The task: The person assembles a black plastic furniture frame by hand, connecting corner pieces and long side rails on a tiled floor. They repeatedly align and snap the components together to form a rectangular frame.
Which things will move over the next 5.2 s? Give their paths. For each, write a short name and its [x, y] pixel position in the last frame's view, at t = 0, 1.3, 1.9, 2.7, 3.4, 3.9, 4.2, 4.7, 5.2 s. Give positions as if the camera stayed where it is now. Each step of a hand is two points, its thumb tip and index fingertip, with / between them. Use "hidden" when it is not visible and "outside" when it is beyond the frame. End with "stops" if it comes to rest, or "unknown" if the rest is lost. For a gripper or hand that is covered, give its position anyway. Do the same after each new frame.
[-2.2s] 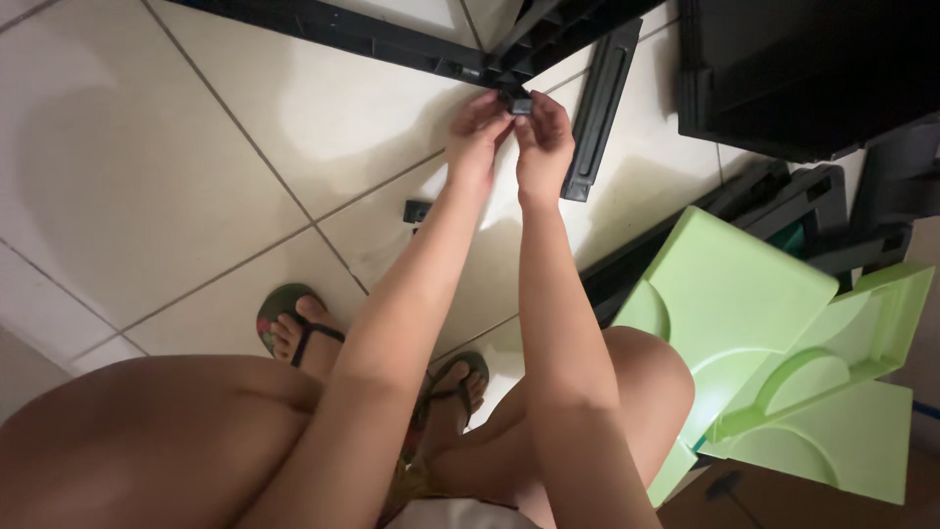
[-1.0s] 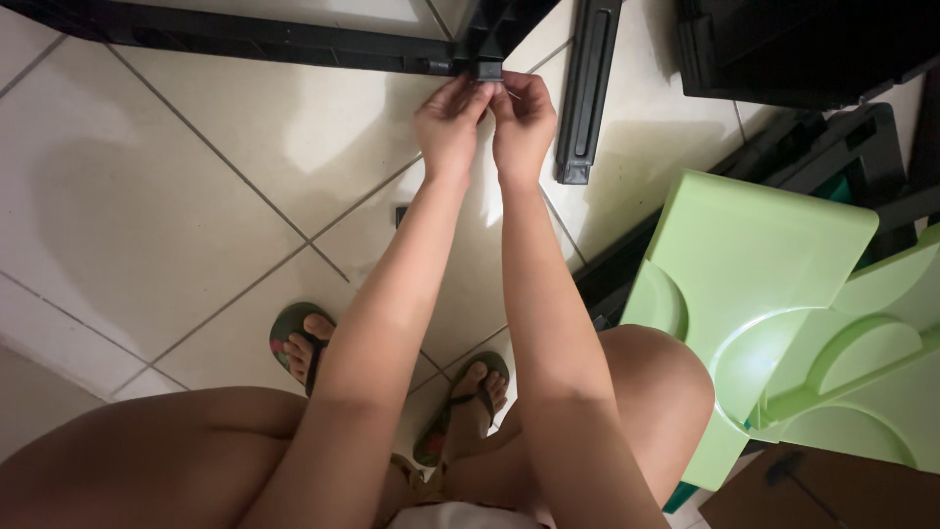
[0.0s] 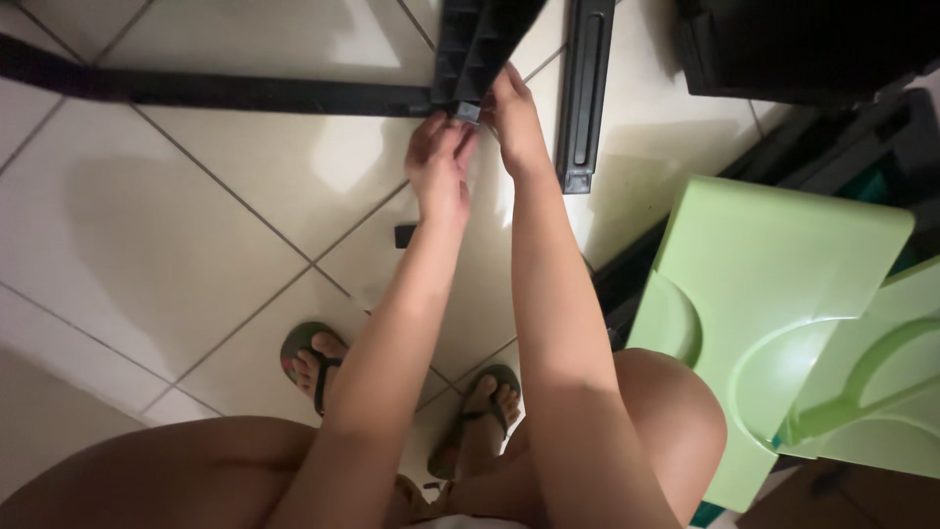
black rectangular plastic frame: [397, 98] [389, 103] [387, 92] [343, 114] [349, 104] [346, 99] [382, 88] [406, 100] [318, 150]
small black plastic clip: [405, 235] [405, 235] [405, 235] [405, 235] [405, 235] [405, 235] [370, 218] [299, 185] [48, 164]
left hand: [453, 125]/[444, 111] [462, 113]/[456, 116] [466, 98]/[455, 111] [465, 101]/[441, 69] [464, 114]/[449, 79] [459, 116]/[448, 42] [434, 210]/[439, 172] [282, 217]/[310, 207] [53, 193]/outside
right hand: [497, 66]/[477, 62] [484, 54]/[463, 61] [487, 93]/[494, 54] [471, 105]/[489, 81] [495, 50]/[508, 15] [481, 114]/[484, 70] [477, 113]/[506, 76] [365, 155]/[372, 120] [207, 186]/[178, 168]

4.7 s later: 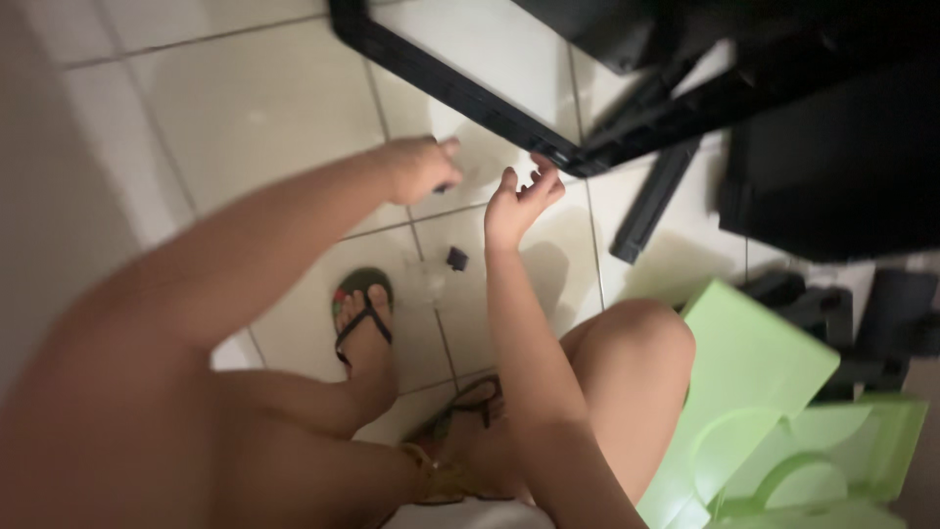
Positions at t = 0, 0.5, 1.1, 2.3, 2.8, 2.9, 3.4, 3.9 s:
black rectangular plastic frame: [566, 154] [494, 148] [460, 129] [456, 120] [453, 119] stops
small black plastic clip: [439, 169] [264, 49] [255, 12] [250, 6] outside outside outside hidden
left hand: [423, 183]/[444, 187] [287, 73]/[267, 26] [293, 31]/[260, 13] [288, 31]/[267, 12] [299, 22]/outside [296, 21]/[270, 1] [305, 18]/[279, 1] [292, 27]/outside
right hand: [510, 174]/[534, 155] [397, 132]/[391, 109] [342, 66]/outside [346, 56]/outside [337, 54]/outside [324, 44]/outside [315, 20]/outside [306, 1]/outside

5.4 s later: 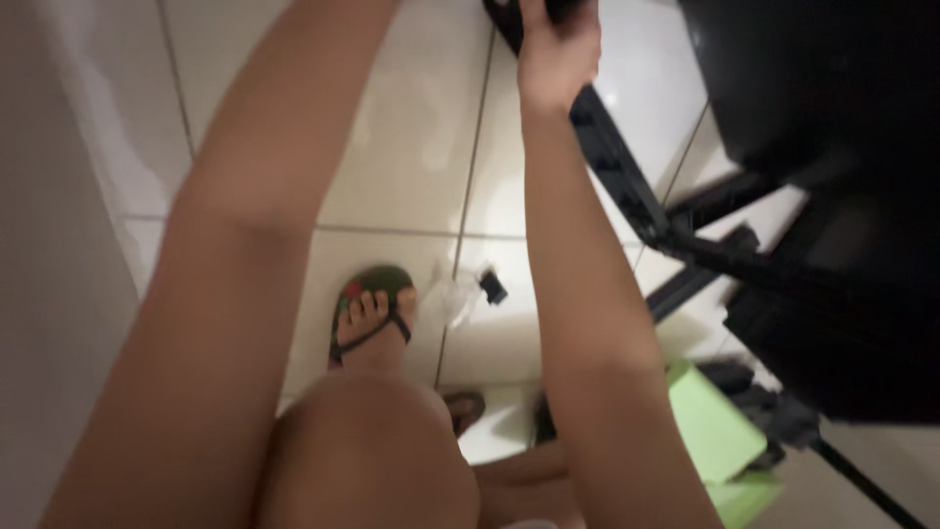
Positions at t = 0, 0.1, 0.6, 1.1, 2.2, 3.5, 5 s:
black rectangular plastic frame: [643, 213] [643, 204] [650, 237] [918, 154] outside outside outside
small black plastic clip: [492, 287] [492, 287] [547, 217] [667, 65] hidden hidden hidden
left hand: [474, 50]/[474, 38] [463, 49]/[464, 39] [479, 302]/[484, 303] [599, 73]/outside outside outside outside
right hand: outside outside/[530, 9] [562, 48]/outside outside outside outside outside

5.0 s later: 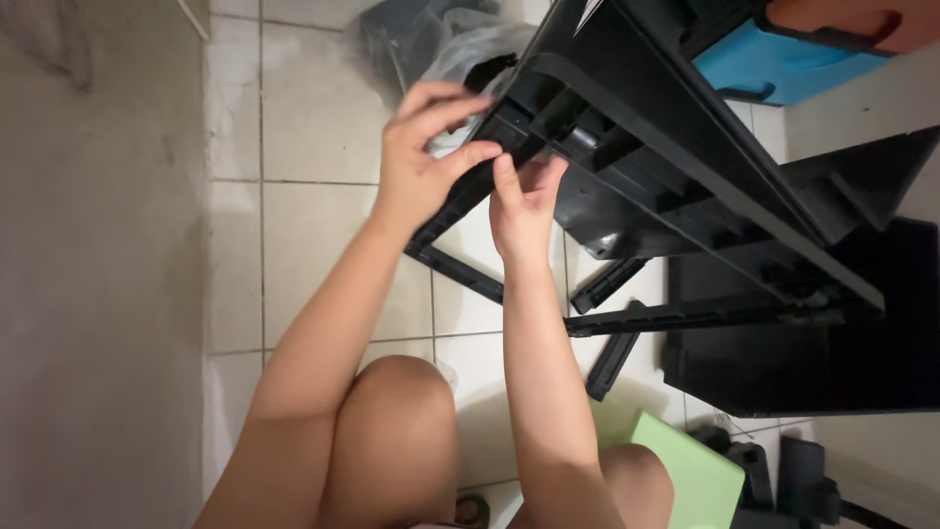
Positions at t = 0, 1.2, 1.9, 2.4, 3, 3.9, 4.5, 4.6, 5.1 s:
black rectangular plastic frame: [624, 198] [698, 274] [692, 279] [700, 279] [684, 271] [667, 270] [679, 272] [695, 270] [658, 349]
small black plastic clip: [508, 121] [560, 175] [557, 171] [562, 180] [559, 172] [548, 168] hidden hidden hidden
left hand: [493, 150]/[481, 101] [565, 200]/[544, 169] [561, 209]/[541, 179] [558, 207]/[550, 166] [544, 199]/[548, 176] [526, 193]/[571, 138] [535, 196]/[557, 148] [533, 197]/[549, 155] [504, 278]/[503, 244]
right hand: [500, 161]/[549, 114] [534, 193]/[540, 162] [538, 190]/[533, 175] [530, 192]/[538, 165] [525, 198]/[536, 165] [520, 190]/[536, 167] [516, 211]/[547, 170] [531, 242]/[569, 191] [920, 462]/[844, 402]

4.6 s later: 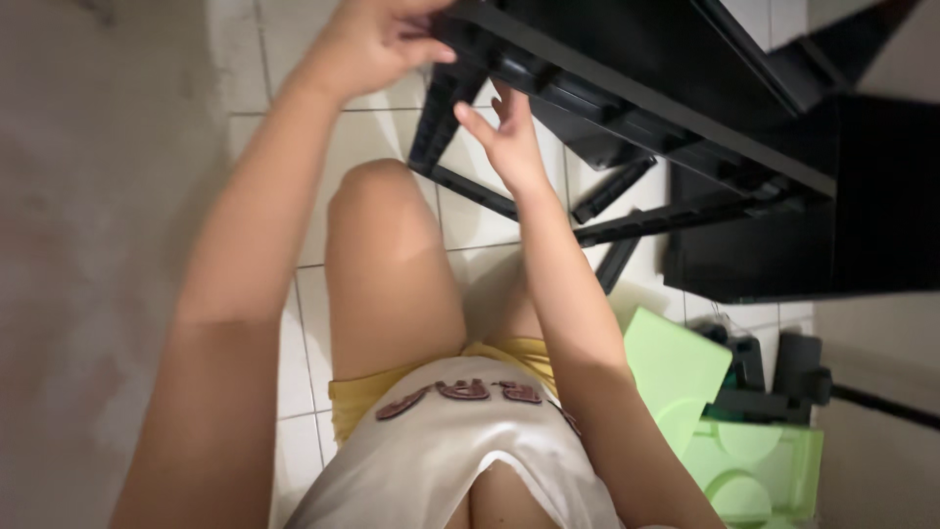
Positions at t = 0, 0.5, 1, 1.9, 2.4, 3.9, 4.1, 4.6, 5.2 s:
black rectangular plastic frame: [609, 118] [577, 193] [438, 252] [424, 246] [434, 219] [426, 144] [429, 142] [420, 160] [419, 164]
black plastic support post: hidden [478, 188] [478, 188] [441, 80] hidden [313, 154] [315, 144] [293, 173] [281, 168]
left hand: [443, 59]/[453, 11] [417, 135]/[413, 103] [238, 274]/[236, 246] [439, 86]/[451, 67] unknown
right hand: [460, 116]/[495, 62] [835, 283]/[781, 250] [646, 317]/[633, 282] [599, 359]/[604, 326] [554, 331]/[571, 298] [507, 265]/[544, 237] [507, 255]/[540, 219] [445, 236]/[449, 228] [430, 300]/[432, 275]

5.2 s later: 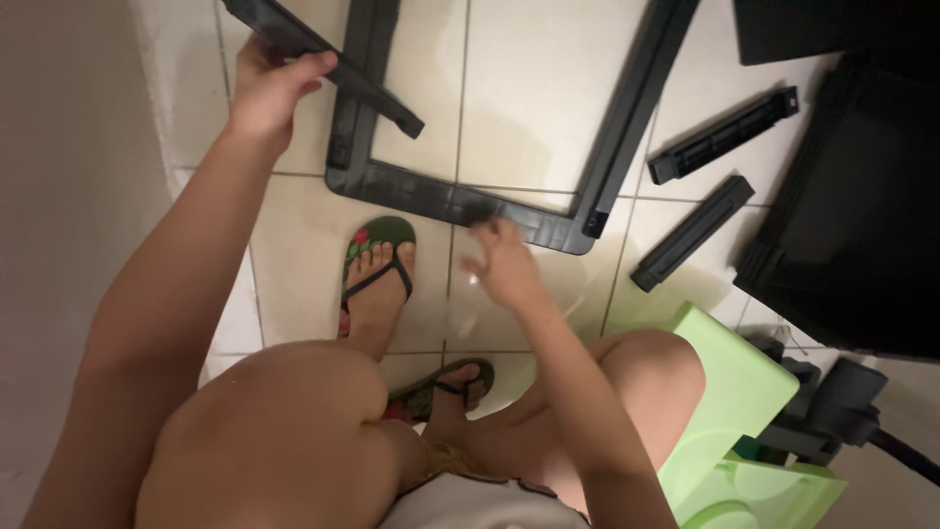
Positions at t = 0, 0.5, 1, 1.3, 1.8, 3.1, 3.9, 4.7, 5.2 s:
black rectangular plastic frame: [499, 81] [520, 83] [538, 56] [539, 57] [542, 66] [537, 65] [538, 70] [532, 74] [516, 86]
black plastic support post: [316, 56] [291, 78] [295, 52] [286, 65] [321, 120] [257, 99] [311, 124] [311, 141] [320, 156]
left hand: [324, 62]/[300, 35] [322, 113]/[274, 46] [336, 59]/[276, 34] [303, 27]/[271, 6] [282, 16]/[299, 29] [286, 115]/[264, 77] [340, 146]/[333, 98] [299, 123]/[297, 109] [318, 166]/[327, 150]
right hand: [468, 257]/[477, 228] [467, 241]/[472, 187] [470, 243]/[469, 186] [467, 244]/[468, 187] [464, 243]/[465, 183] [426, 205]/[440, 153] [426, 209]/[437, 161] [424, 212]/[432, 166] [423, 214]/[430, 167]

